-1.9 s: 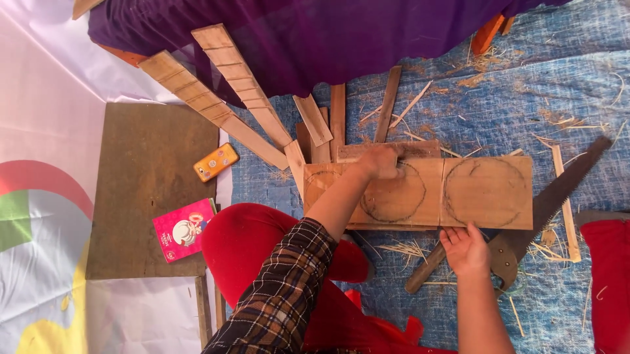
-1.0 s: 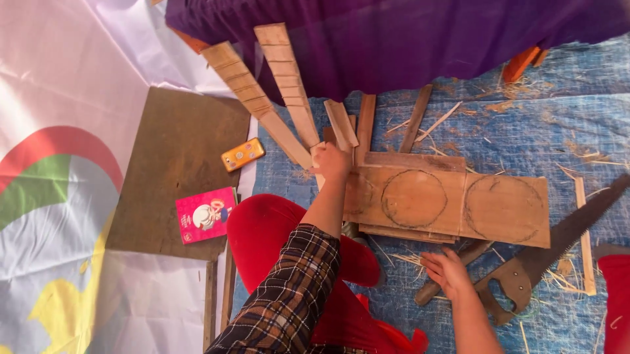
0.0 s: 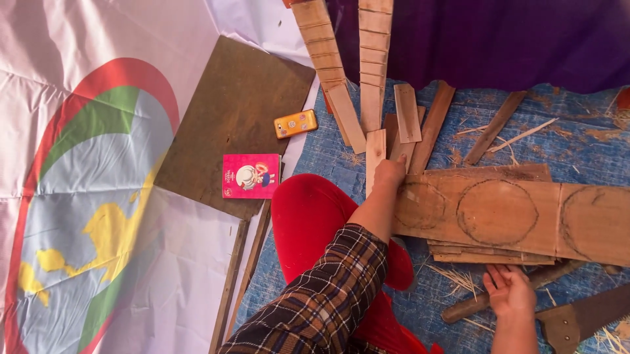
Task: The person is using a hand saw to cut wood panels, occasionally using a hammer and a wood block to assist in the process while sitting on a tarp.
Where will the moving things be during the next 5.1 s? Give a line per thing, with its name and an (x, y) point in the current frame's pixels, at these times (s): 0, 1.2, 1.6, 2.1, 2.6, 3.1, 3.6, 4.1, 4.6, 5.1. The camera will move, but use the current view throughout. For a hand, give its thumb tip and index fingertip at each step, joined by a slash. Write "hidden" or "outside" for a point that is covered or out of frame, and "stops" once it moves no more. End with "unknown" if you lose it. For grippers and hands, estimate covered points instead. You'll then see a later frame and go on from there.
short pale wooden plank: (375, 159) (452, 170) (462, 233) (480, 230) stops
small piece of sandpaper: hidden hidden hidden hidden hidden hidden hidden hidden (482, 196) (533, 267)
wooden panel with drawn circles: (522, 216) (519, 222) (519, 222) (522, 223) (533, 230) (529, 228) stops
left hand: (403, 158)/(393, 170) (438, 187)/(419, 165) (459, 240)/(444, 199) (405, 182)/(397, 188) (435, 164)/(421, 160) (396, 195)/(395, 190) (388, 208)/(390, 199) (387, 203)/(386, 199) (461, 199)/(453, 190) (524, 243)/(522, 239)
right hand: (504, 272)/(508, 263) (493, 292)/(502, 284) (482, 287)/(492, 287) (532, 271)/(521, 269) (494, 268)/(476, 277) (500, 267)/(479, 275) (501, 280)/(478, 281) (515, 293)/(493, 291) (530, 260)/(544, 257) (557, 282)/(578, 277)

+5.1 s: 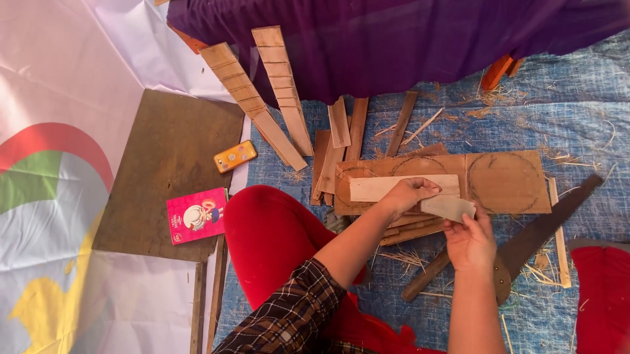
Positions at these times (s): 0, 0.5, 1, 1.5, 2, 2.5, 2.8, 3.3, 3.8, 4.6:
short pale wooden plank: (396, 188) (396, 188) (415, 193) (414, 197) (417, 194) (399, 182) (393, 175) (406, 157) (402, 161) (403, 165)
small piece of sandpaper: (448, 207) (462, 213) (481, 222) (493, 233) (416, 194) (423, 207) (410, 184) (436, 193) (437, 191) (440, 188)
left hand: (437, 191)/(437, 190) (457, 200)/(462, 197) (376, 189)/(377, 179) (380, 213)/(378, 180) (395, 198)/(399, 181) (376, 176)/(380, 162) (373, 174)/(374, 160) (382, 170)/(388, 162) (395, 186)/(400, 176) (381, 190)/(393, 188)
right hand: (465, 212)/(478, 205) (466, 226)/(470, 218) (474, 227)/(489, 218) (488, 236)/(497, 220) (422, 220)/(421, 197) (423, 218)/(423, 197) (406, 207)/(403, 183) (421, 187)/(434, 172) (417, 179)/(417, 180) (413, 199)/(424, 177)

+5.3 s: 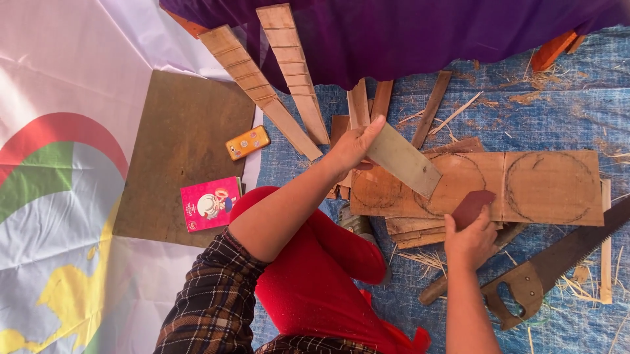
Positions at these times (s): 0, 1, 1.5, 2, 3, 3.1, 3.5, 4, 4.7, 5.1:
short pale wooden plank: (402, 159) (435, 185) (440, 187) (432, 187) (427, 180) (427, 181) (419, 182) (428, 188) (430, 194) (424, 187)
small piece of sandpaper: (472, 206) (419, 178) (429, 175) (440, 186) (449, 197) (425, 183) (455, 196) (460, 200) (454, 180) (452, 183)
left hand: (380, 118)/(376, 133) (411, 164)/(403, 174) (413, 202)/(405, 190) (411, 193)/(401, 186) (397, 177)/(399, 169) (398, 176)/(400, 166) (390, 173)/(396, 163) (396, 178)/(401, 169) (414, 196)/(418, 189) (399, 189)/(407, 181)
right hand: (448, 218)/(488, 208) (426, 204)/(419, 177) (434, 201)/(428, 174) (441, 208)/(437, 185) (442, 217)/(445, 196) (428, 211)/(425, 187) (457, 220)/(460, 195) (454, 222)/(458, 194) (460, 212)/(456, 184) (450, 214)/(451, 193)

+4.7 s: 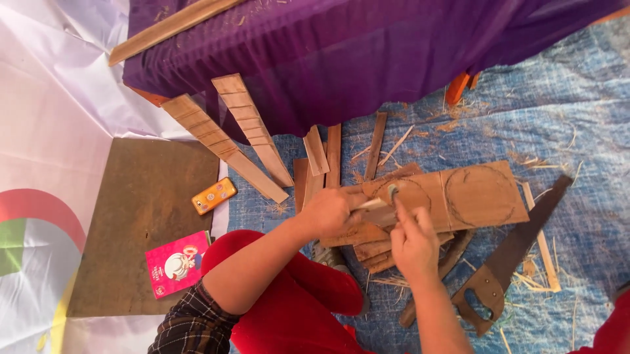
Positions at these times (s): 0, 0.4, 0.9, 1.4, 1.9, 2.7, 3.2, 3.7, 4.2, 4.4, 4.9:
short pale wooden plank: (374, 209) (368, 204) (366, 209) (365, 206) (363, 203) (363, 199) (376, 187) (393, 204) (386, 208) (385, 209) (393, 202)
small piece of sandpaper: (393, 195) (394, 198) (389, 197) (392, 213) (392, 215) (369, 195) (419, 203) (378, 191) (379, 190) (404, 191) (386, 204)
left hand: (361, 213)/(364, 207) (347, 209)/(353, 201) (352, 215)/(362, 195) (350, 210)/(355, 178) (349, 188)/(352, 170) (351, 181)/(358, 180) (359, 198)/(352, 184) (362, 213)/(357, 214) (362, 220)/(367, 214) (359, 214)/(365, 205) (360, 211)/(368, 197)
right hand: (403, 222)/(395, 198) (397, 226)/(395, 207) (388, 226)/(387, 196) (389, 231)/(386, 205) (393, 233)/(387, 210) (384, 225)/(377, 203) (419, 222)/(419, 211) (385, 225)/(377, 197) (388, 225)/(380, 196) (412, 228)/(402, 196) (404, 221)/(392, 199)

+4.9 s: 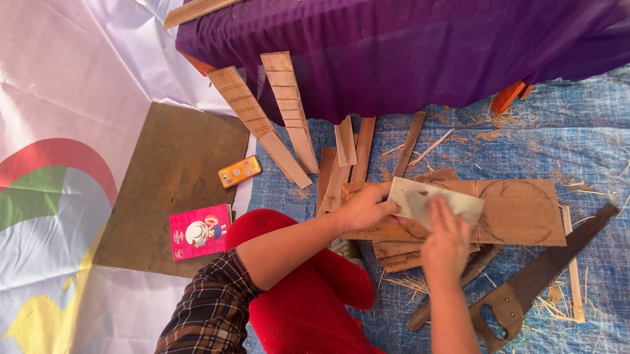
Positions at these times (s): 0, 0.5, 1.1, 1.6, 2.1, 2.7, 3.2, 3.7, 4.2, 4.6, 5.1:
short pale wooden plank: (435, 205) (434, 205) (433, 198) (422, 209) (419, 213) (409, 206) (413, 180) (411, 173) (417, 204) (422, 199) (418, 184)
small piece of sandpaper: (424, 206) (416, 201) (417, 201) (440, 199) (444, 201) (420, 201) (429, 199) (401, 224) (436, 185) (433, 205) (436, 218)
left hand: (399, 208)/(408, 196) (396, 207)/(406, 194) (391, 195)/(398, 181) (390, 210)/(406, 200) (387, 212)/(406, 201) (382, 204)/(403, 192) (380, 175)/(389, 179) (395, 169)/(389, 179) (409, 216)/(399, 214) (407, 215)/(391, 215) (390, 183)/(390, 176)
right hand: (441, 226)/(432, 201) (427, 222)/(416, 202) (429, 222)/(418, 204) (447, 229)/(445, 202) (450, 232)/(444, 207) (434, 230)/(427, 208) (425, 233)/(420, 212) (429, 247)/(411, 233) (442, 214)/(435, 191) (431, 225)/(424, 204) (435, 242)/(433, 223)

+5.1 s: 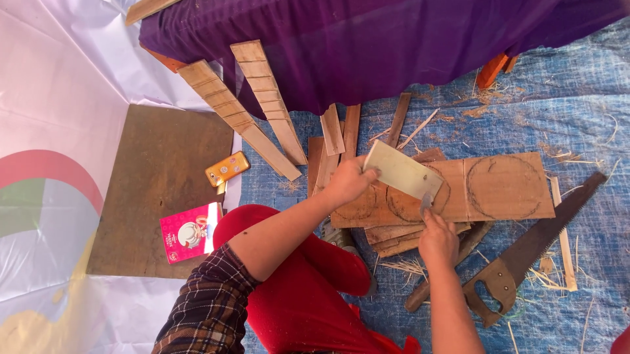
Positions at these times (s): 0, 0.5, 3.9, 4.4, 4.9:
short pale wooden plank: (404, 172) (403, 173) (273, 117) (349, 123) (419, 181)
small piece of sandpaper: (426, 205) (419, 219) (393, 235) stops
left hand: (376, 174)/(376, 167) (371, 167)/(374, 154) (308, 123)/(308, 102) (345, 142)/(350, 113) (438, 206)/(465, 178)
right hand: (428, 229)/(425, 210) (423, 211)/(457, 199) unknown

